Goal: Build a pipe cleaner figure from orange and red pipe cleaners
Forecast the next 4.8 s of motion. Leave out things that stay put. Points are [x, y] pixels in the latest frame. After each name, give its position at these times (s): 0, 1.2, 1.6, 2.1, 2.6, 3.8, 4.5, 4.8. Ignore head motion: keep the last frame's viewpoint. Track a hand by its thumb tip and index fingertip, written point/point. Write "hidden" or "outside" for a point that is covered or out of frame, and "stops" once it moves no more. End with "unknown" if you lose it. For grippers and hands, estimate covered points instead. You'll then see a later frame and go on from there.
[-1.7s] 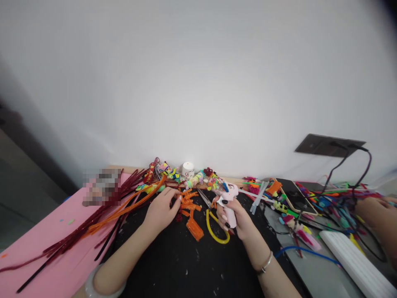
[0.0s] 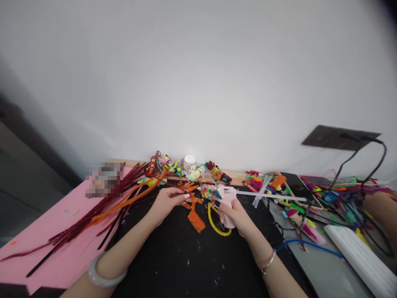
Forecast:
pale pink hot glue gun: [226, 197] [221, 199] [221, 199] [221, 198] [228, 196] [230, 194] [232, 191] [232, 194]
right hand: [214, 203]/[216, 210] [210, 207]/[214, 214] [211, 206]/[215, 214] [210, 207]/[216, 214] [216, 201]/[223, 211] [222, 198]/[220, 203] [240, 202]/[237, 190] [240, 203]/[238, 188]

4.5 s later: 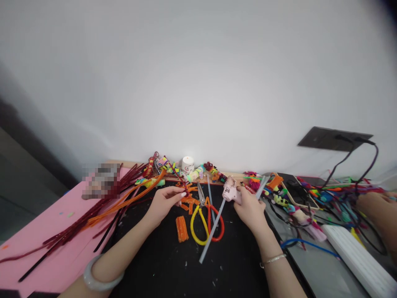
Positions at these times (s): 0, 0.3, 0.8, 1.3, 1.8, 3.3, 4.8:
dark red coiled pipe cleaner: [187, 190] [188, 194] [203, 210] [204, 208] [200, 206] [199, 206] [204, 208]
left hand: [187, 194]/[186, 192] [188, 198]/[188, 195] [201, 218]/[207, 224] [198, 210]/[199, 211] [199, 205]/[195, 203] [197, 203]/[195, 199] [200, 214]/[200, 209]
right hand: [238, 202]/[235, 191] [238, 204]/[236, 189] [205, 209]/[207, 213] [212, 204]/[215, 213] [210, 209]/[214, 220] [202, 215]/[203, 225] [209, 203]/[212, 213]

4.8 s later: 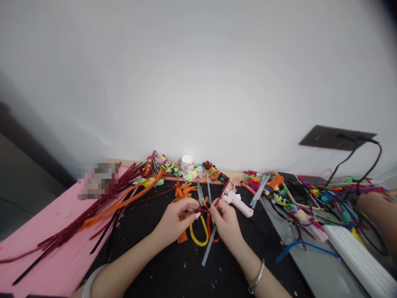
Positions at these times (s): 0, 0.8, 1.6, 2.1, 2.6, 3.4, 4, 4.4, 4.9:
pale pink hot glue gun: [232, 195] [232, 195] [232, 195] [232, 195] [232, 195] [234, 187] [221, 200] stops
dark red coiled pipe cleaner: [203, 209] [204, 208] [204, 208] [206, 218] [202, 206] [192, 190] stops
left hand: [200, 215]/[200, 210] [202, 213]/[198, 209] [198, 213]/[198, 213] [200, 222]/[202, 223] [198, 210]/[196, 209] [189, 197]/[187, 195] stops
right hand: [208, 204]/[211, 214] [208, 206]/[212, 217] [215, 200]/[219, 210] [210, 206]/[218, 219] [218, 199]/[217, 211] [235, 195]/[238, 185] [210, 206]/[209, 208] [209, 207]/[210, 212] [210, 207]/[211, 214]

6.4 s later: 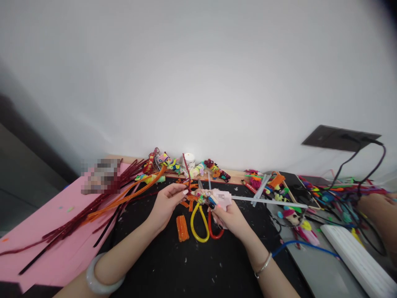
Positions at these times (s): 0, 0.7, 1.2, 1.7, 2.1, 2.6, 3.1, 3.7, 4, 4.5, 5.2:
pale pink hot glue gun: [220, 198] [221, 197] [222, 198] [221, 198] [224, 197] [234, 190] [235, 192] stops
dark red coiled pipe cleaner: [189, 186] [189, 186] [191, 187] [192, 187] [192, 189] [192, 189] [192, 189] [200, 205] [205, 208] [201, 203] [198, 202]
left hand: [189, 191]/[186, 188] [189, 192]/[186, 189] [190, 193]/[188, 191] [191, 194]/[188, 191] [191, 195]/[189, 192] [191, 195]/[189, 192] [191, 195]/[189, 192] [196, 206]/[198, 207] [199, 214]/[203, 218] [198, 204]/[195, 201] [195, 198]/[191, 188]
right hand: [209, 207]/[212, 212] [209, 206]/[214, 213] [210, 205]/[211, 208] [209, 206]/[209, 207] [211, 203]/[211, 208] [225, 194]/[225, 194] [243, 199]/[240, 188] [223, 196]/[219, 189] [212, 201]/[210, 205] [214, 200]/[215, 209] [206, 209]/[202, 216]

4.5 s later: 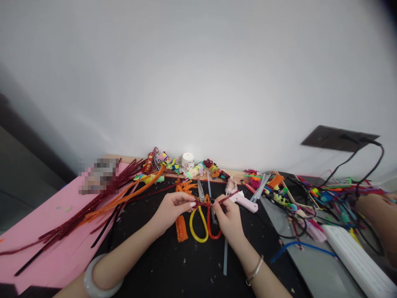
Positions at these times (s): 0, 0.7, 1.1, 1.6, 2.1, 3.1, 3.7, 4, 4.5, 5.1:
left hand: [197, 204]/[195, 202] [195, 199]/[190, 188] [195, 198]/[191, 188] [195, 200]/[191, 191] [197, 200]/[192, 192] [199, 203]/[194, 195] [199, 203]/[195, 196] [199, 203]/[195, 195] [200, 205]/[196, 196] [194, 196]/[193, 192]
right hand: [214, 200]/[214, 210] [205, 209]/[202, 217] [204, 209]/[199, 217] [201, 210]/[195, 214] [201, 210]/[195, 213] [197, 211]/[198, 215] [198, 210]/[199, 212] [198, 209]/[200, 214] [202, 208]/[204, 212] [206, 204]/[208, 209]

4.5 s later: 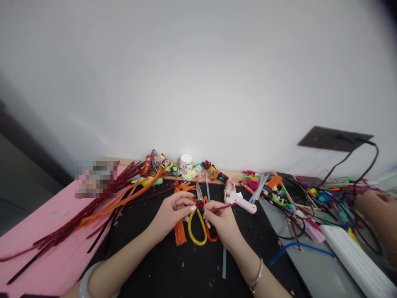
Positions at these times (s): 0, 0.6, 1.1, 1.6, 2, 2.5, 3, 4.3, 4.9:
folded orange pipe cleaner pad: [180, 233] [180, 233] [180, 233] [180, 233] [180, 233] [180, 233] [181, 228] [189, 215] [191, 213]
left hand: [198, 207]/[194, 198] [192, 199]/[191, 194] [193, 201]/[195, 200] [193, 203]/[194, 199] [196, 207]/[195, 198] [188, 201]/[186, 203] [186, 217]/[188, 210] [193, 215]/[193, 209] [194, 212]/[192, 198]

